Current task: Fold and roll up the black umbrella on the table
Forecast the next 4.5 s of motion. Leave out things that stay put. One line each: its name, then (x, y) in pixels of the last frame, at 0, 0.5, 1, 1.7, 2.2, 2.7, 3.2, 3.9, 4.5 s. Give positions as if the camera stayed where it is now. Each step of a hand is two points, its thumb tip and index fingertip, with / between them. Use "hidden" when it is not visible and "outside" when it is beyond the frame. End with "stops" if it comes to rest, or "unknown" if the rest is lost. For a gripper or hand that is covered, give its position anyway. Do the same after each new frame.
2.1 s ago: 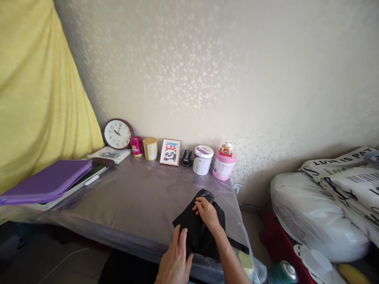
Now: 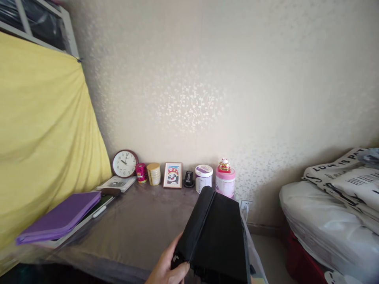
black folding umbrella: (204, 235) (203, 242) (209, 249) (210, 249) (207, 247) (204, 248) (203, 243) (204, 247) (207, 248)
left hand: (188, 261)/(187, 232) (194, 268)/(190, 244) (196, 283)/(191, 250) outside/(193, 250) outside/(194, 253) outside/(193, 259) outside/(203, 253) outside/(199, 249) outside/(198, 249)

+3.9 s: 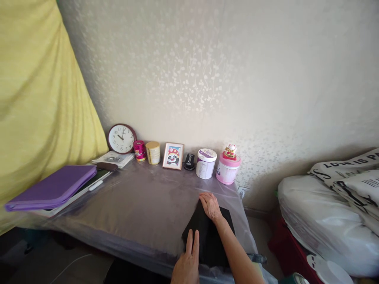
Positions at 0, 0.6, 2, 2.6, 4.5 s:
left hand: (187, 273)/(198, 232) (188, 271)/(197, 233) (191, 267)/(193, 238) (190, 264)/(194, 246) (191, 259)/(194, 230)
right hand: (201, 197)/(198, 199) (235, 220)/(231, 223) (195, 212)/(192, 215) (194, 214)/(190, 220) (227, 217)/(225, 220)

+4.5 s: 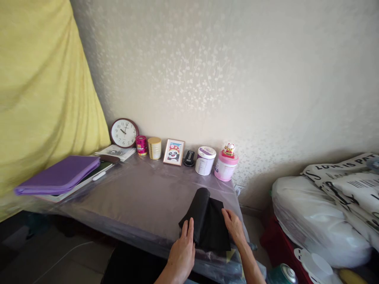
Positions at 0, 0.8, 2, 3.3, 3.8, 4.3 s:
right hand: (223, 210)/(221, 213) (198, 199)/(199, 195) (194, 213)/(188, 212) (216, 208)/(214, 210) (203, 202)/(203, 198) (195, 202)/(196, 196)

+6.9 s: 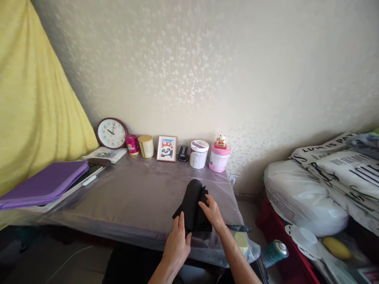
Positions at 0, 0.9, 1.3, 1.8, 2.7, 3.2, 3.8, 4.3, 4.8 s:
right hand: (200, 202)/(202, 195) (186, 201)/(186, 194) (183, 198)/(180, 205) (183, 200)/(179, 201) (197, 180)/(194, 179) (205, 193)/(204, 193) (190, 195)/(191, 189) (187, 197)/(187, 190) (186, 202)/(181, 197)

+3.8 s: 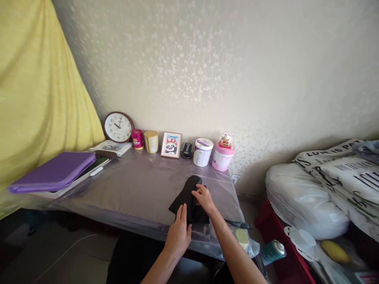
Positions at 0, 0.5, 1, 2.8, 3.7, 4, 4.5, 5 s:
right hand: (194, 191)/(194, 185) (190, 192)/(191, 186) (190, 197)/(186, 192) (202, 195)/(197, 187) (202, 193)/(198, 186) (201, 192)/(197, 186) (197, 187)/(197, 183) (190, 184)/(199, 180)

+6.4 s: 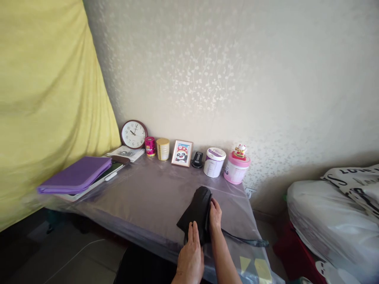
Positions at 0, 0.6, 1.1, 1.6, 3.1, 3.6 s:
black folding umbrella: (197, 216) (195, 215) (196, 216) (196, 217) (195, 227) (197, 226)
right hand: (212, 201)/(211, 197) (203, 198)/(209, 193) (196, 203)/(207, 193) (197, 205)/(207, 193) (195, 211)/(205, 200) (199, 209)/(210, 203)

